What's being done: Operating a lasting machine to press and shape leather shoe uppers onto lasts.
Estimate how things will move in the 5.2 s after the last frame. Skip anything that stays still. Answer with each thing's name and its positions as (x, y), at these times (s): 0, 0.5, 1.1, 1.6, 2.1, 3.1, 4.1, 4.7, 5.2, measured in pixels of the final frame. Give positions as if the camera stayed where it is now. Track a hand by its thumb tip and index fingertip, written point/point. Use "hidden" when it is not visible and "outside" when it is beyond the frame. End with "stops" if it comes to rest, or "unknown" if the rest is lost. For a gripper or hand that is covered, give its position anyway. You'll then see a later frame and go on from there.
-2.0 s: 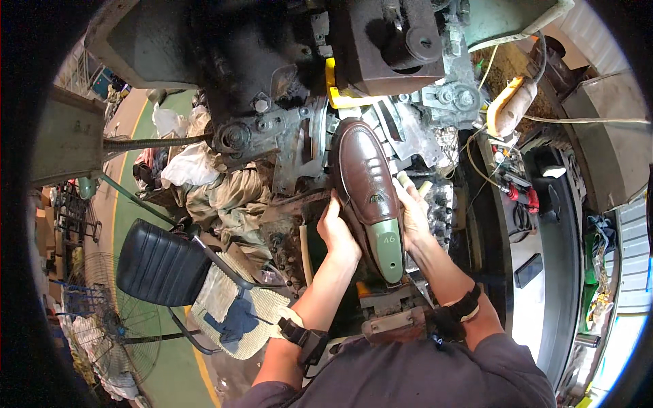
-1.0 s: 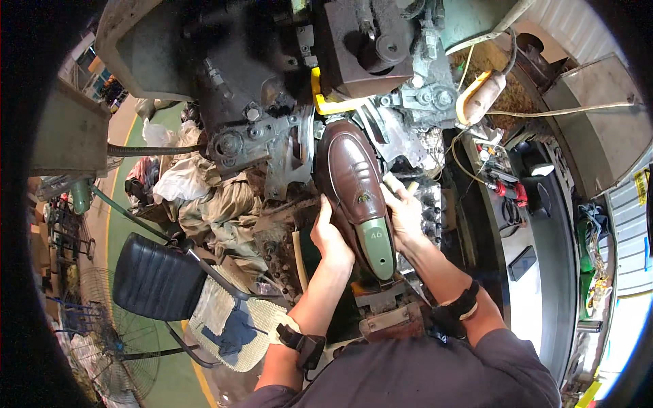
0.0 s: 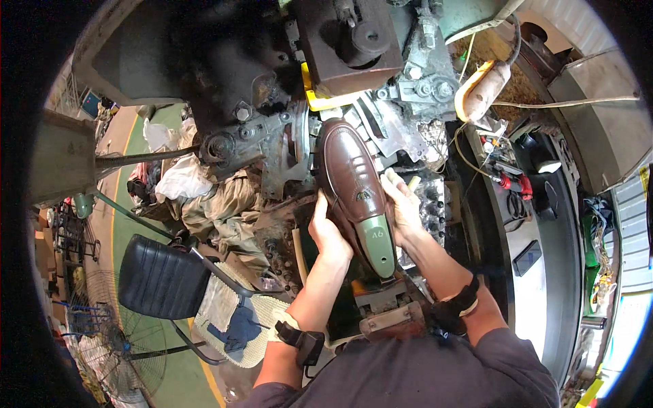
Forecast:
brown leather shoe on green last: (357, 190) (353, 187) (357, 187) (353, 179) (347, 200) (352, 206) (364, 220) (364, 220) (364, 206)
left hand: (320, 191)/(336, 181) (323, 201)/(351, 188) (327, 199)/(355, 187) (395, 229)/(334, 201) outside (369, 246)/(328, 222) (323, 373)/(322, 374) (316, 364)/(315, 365) (314, 355)/(312, 355)
right hand: (384, 179)/(386, 169) (383, 192)/(357, 195) (389, 195)/(368, 191) (406, 248)/(411, 231) (407, 242)/(410, 228) (406, 240)/(410, 229) (409, 239)/(414, 235) (378, 259)/(410, 195) (361, 248)/(407, 189)

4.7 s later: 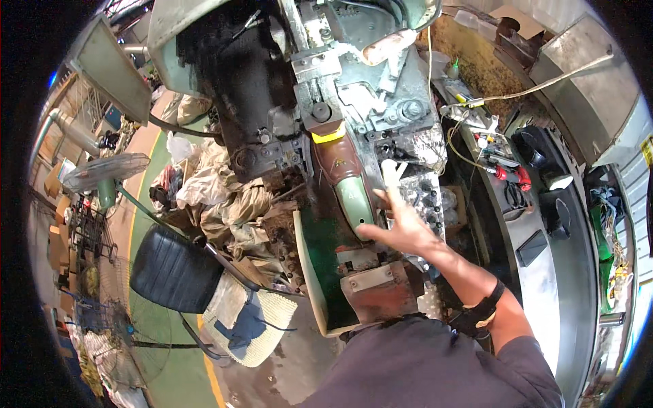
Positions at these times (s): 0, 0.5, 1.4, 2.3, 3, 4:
brown leather shoe on green last: (345, 182) (343, 170) (562, 333) (574, 388) stops
black leather shoe upper: (557, 214) (557, 214) (557, 214) (561, 229) (568, 292) (569, 321)
green shoe last: hidden hidden hidden (552, 218) hidden (560, 274)
left hand: (316, 361)/(316, 363) (314, 351)/(313, 352) (349, 304)/(344, 302) (371, 325)/(360, 322) (453, 293)/(442, 289) (544, 294)/(550, 299)
right hand: (365, 229)/(392, 171) (347, 216)/(382, 158) (563, 349)/(559, 343) (553, 236)/(552, 257) (563, 316)/(561, 312) (544, 357)/(545, 350)

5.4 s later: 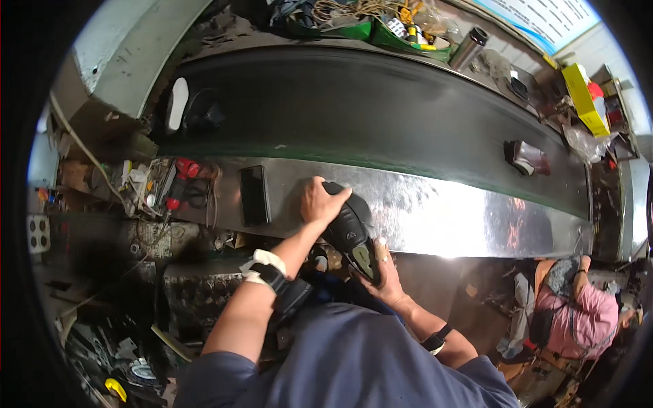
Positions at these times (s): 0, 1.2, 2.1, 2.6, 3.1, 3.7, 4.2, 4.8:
black leather shoe upper: (349, 226) outside (150, 386) (151, 381) stops
green shoe last: (360, 255) outside (168, 399) (169, 400) (168, 398) (168, 398) (164, 394) (164, 392)
left hand: (342, 189)/(321, 181) (146, 395)/(152, 389) (166, 380)/(162, 371) (163, 377)/(166, 373) (187, 395)/(190, 385) (189, 402)/(187, 397) (168, 375)/(153, 392) (170, 374)/(156, 391)
right hand: (361, 274)/(376, 243) (164, 367)/(161, 362) (152, 356)/(152, 342) (152, 350)/(150, 327) (157, 336)/(159, 323) (171, 343)/(167, 331) (183, 350)/(175, 338) (180, 351)/(177, 342)

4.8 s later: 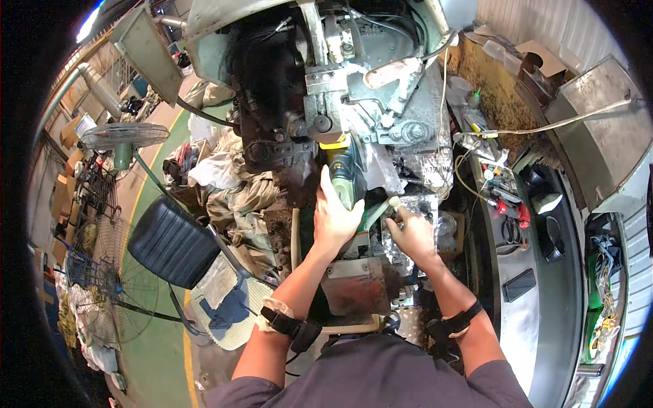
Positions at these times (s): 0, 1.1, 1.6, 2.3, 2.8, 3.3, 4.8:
black leather shoe upper: (343, 171) (343, 173) (343, 173) (341, 176) (335, 171) (366, 244) outside
green shoe last: (344, 192) (344, 193) (344, 193) (342, 200) (334, 194) (381, 288) outside
black leather shoe upper: (550, 239) (550, 239) (550, 239) (550, 239) (550, 239) (550, 239) (557, 263)
left hand: (360, 203)/(322, 166) (362, 204)/(322, 167) (362, 204)/(322, 168) (336, 187)/(327, 170) (311, 180)/(304, 168) (348, 174)/(361, 175) (548, 280)/(562, 267)
right hand: (390, 221)/(399, 218) (390, 220)/(398, 218) (391, 220)/(398, 219) (335, 221)/(378, 164) (336, 208)/(374, 157) (369, 332)/(409, 253) (512, 387)/(516, 387)

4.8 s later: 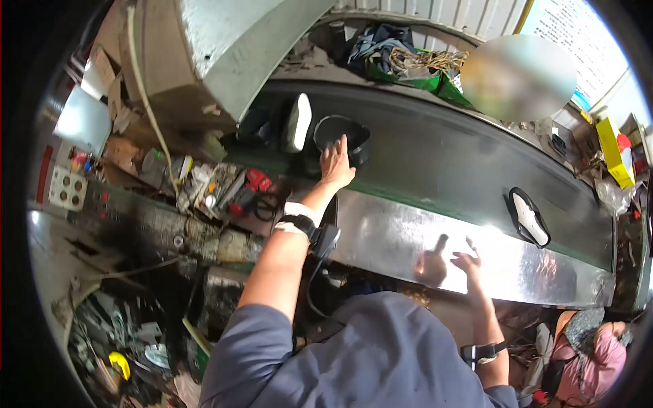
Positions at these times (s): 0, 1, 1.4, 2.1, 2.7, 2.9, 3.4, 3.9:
black leather shoe upper: (342, 139) (448, 229) (451, 228) (402, 240) (398, 259) (384, 264) (255, 345) (178, 378)
green shoe last: hidden (361, 167) (394, 226) (406, 268) (409, 290) (397, 302) (297, 368) (210, 380)
left hand: (351, 164)/(345, 139) (353, 198)/(370, 184) (417, 276)/(420, 275) (390, 201)/(380, 201) (391, 224)/(376, 219) (379, 228)/(366, 225) (198, 315)/(205, 312) (175, 389)/(175, 379)
right hand: (463, 252)/(470, 238) (474, 258)/(456, 250) (482, 255)/(468, 249) (396, 285)/(429, 259) (402, 304)/(424, 273) (408, 297)/(425, 263) (272, 333)/(270, 326) (186, 363)/(182, 349)

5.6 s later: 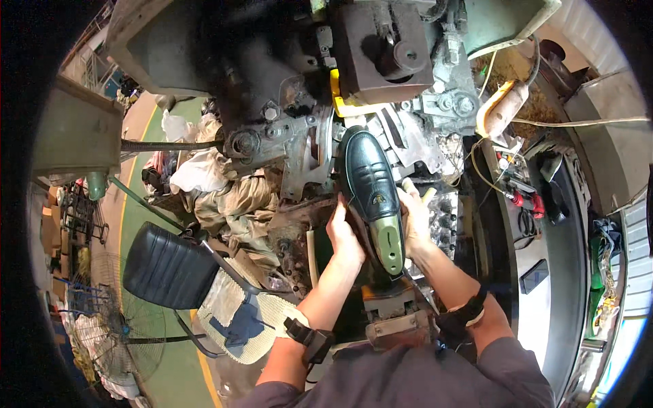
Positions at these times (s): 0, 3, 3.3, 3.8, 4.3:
black leather shoe upper: (371, 192) (378, 202) (378, 202) (378, 202) (385, 205)

